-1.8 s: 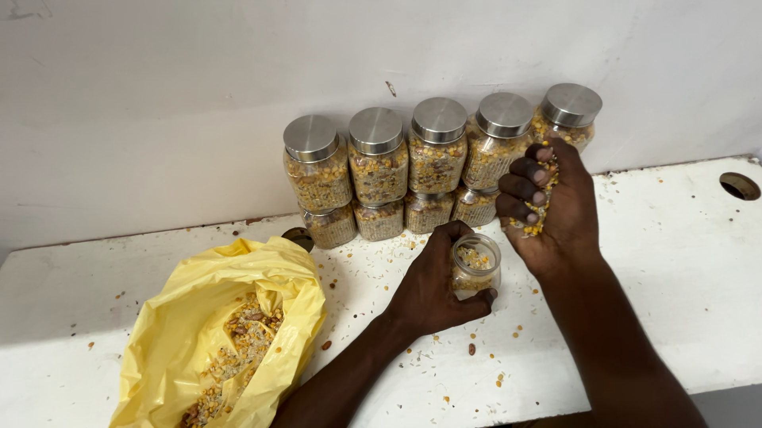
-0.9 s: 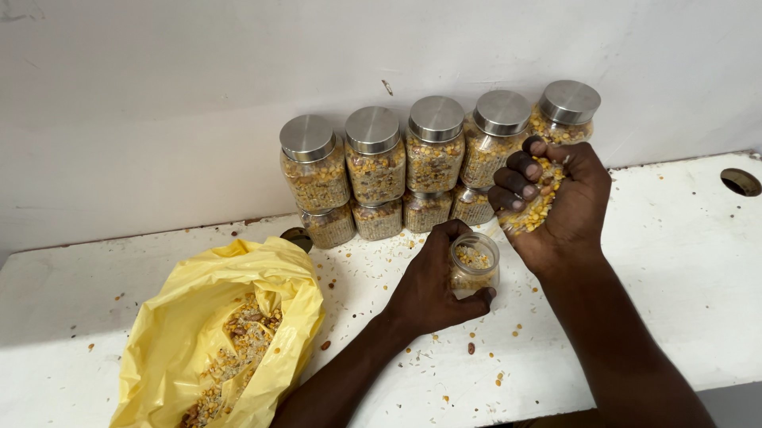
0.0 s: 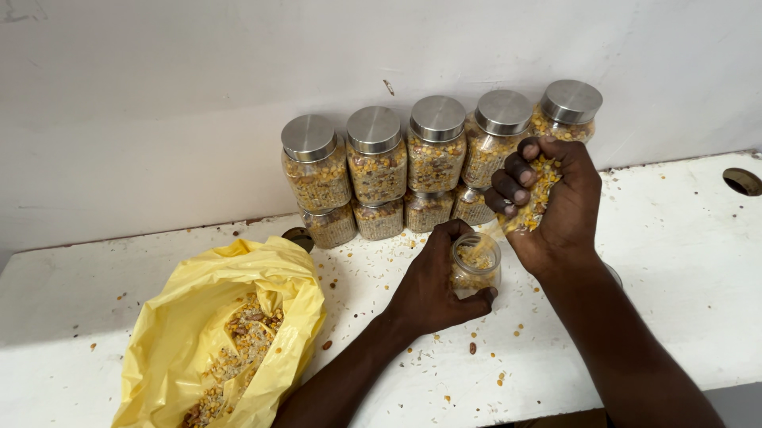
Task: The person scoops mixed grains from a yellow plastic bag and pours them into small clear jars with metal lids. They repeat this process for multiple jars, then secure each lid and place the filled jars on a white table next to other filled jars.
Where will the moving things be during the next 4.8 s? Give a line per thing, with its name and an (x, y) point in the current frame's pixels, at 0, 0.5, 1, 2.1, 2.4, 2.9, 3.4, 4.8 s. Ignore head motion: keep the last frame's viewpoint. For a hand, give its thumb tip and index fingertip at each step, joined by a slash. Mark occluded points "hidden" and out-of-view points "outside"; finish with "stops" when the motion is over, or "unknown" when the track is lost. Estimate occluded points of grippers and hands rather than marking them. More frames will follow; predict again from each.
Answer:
yellow plastic bag of grains: (221, 339) (221, 339) (221, 339) (221, 339) (221, 339) (219, 348) (230, 347) (204, 338)
handful of mixed grains: (533, 197) (520, 218) (512, 227) hidden hidden hidden hidden hidden
left hand: (493, 297)/(464, 229) (494, 297)/(464, 230) (492, 297)/(463, 229) (485, 309)/(471, 248) (495, 298)/(476, 227) (491, 300)/(482, 229) (491, 297)/(474, 223) (491, 299)/(477, 223)
right hand: (549, 139)/(539, 157) (549, 129)/(545, 179) (535, 161)/(523, 180) (439, 161)/(448, 192) (208, 271)/(214, 296) (253, 383)/(239, 324) (278, 378)/(262, 361) (170, 281)/(172, 325)

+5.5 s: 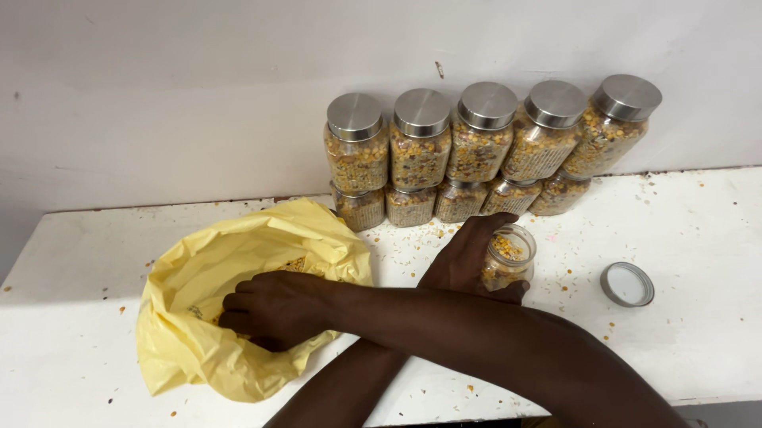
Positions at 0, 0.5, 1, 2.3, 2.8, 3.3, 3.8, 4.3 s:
handful of mixed grains: hidden hidden hidden (560, 184) (564, 182) (566, 182) (565, 184) (553, 199)
right hand: (250, 339)/(226, 327) (218, 325)/(249, 312) (203, 261)/(236, 291) (559, 112)/(555, 149) (571, 114)/(563, 148) (574, 117)/(566, 148) (572, 128)/(561, 151) (562, 131)/(554, 169)

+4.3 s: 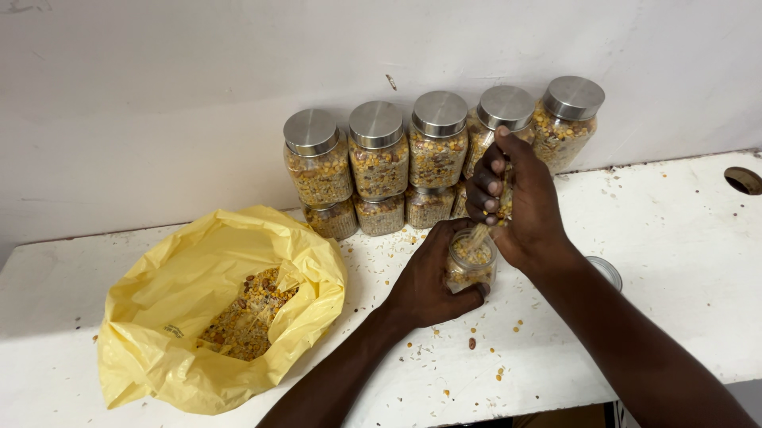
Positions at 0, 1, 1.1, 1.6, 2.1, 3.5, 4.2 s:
small clear jar: (470, 262) (467, 264) (467, 262) (471, 260) (471, 262) (475, 257) (505, 224)
round metal lid: (604, 273) (604, 273) (604, 273) (594, 280) (477, 242) (484, 242) (537, 214)
left hand: (484, 292)/(471, 225) (482, 293)/(470, 233) (482, 294)/(471, 223) (484, 301)/(469, 217) (481, 305)/(459, 217) (488, 305)/(462, 218) (500, 296)/(458, 214)
right hand: (505, 134)/(502, 170) (474, 237)/(465, 247) (486, 256)/(469, 275) (571, 303)/(594, 262) (478, 277)/(498, 248) (460, 253)/(493, 243) (503, 263)/(552, 218)

